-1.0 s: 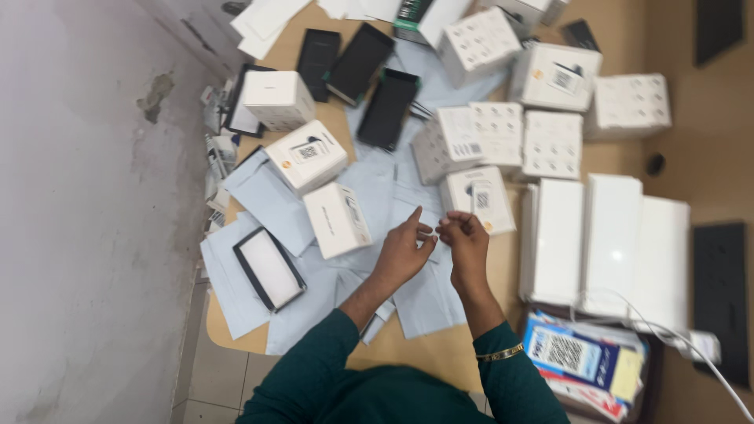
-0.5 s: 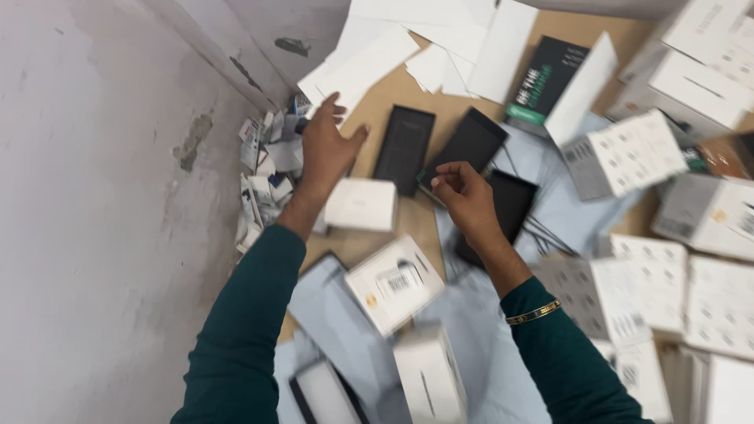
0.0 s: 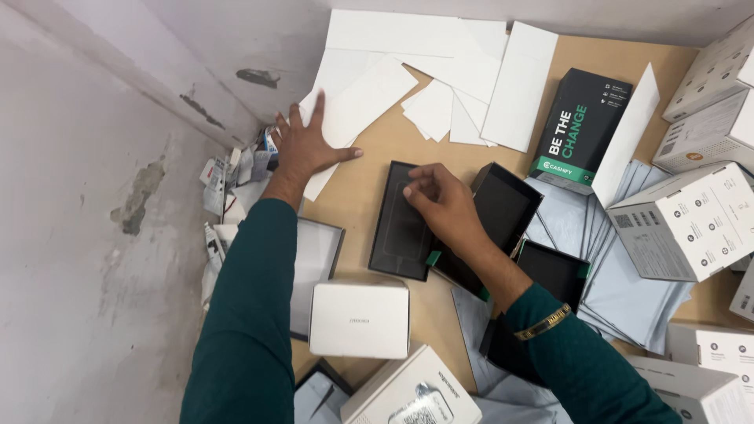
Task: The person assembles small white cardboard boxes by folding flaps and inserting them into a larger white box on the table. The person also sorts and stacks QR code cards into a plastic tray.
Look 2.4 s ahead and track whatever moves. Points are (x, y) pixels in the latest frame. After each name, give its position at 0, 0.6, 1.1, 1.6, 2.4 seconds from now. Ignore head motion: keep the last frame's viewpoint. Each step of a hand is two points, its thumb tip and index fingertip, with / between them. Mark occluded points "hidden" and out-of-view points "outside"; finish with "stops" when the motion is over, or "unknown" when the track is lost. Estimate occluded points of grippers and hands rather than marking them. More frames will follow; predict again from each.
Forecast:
bunch of flat white cardboard sheets: (353, 106) (397, 109) (638, 328) outside outside
left hand: (361, 156)/(319, 93) (407, 159)/(366, 133) outside/(536, 346) outside outside
right hand: (408, 192)/(415, 178) (489, 208)/(493, 191) outside/(638, 372) outside outside

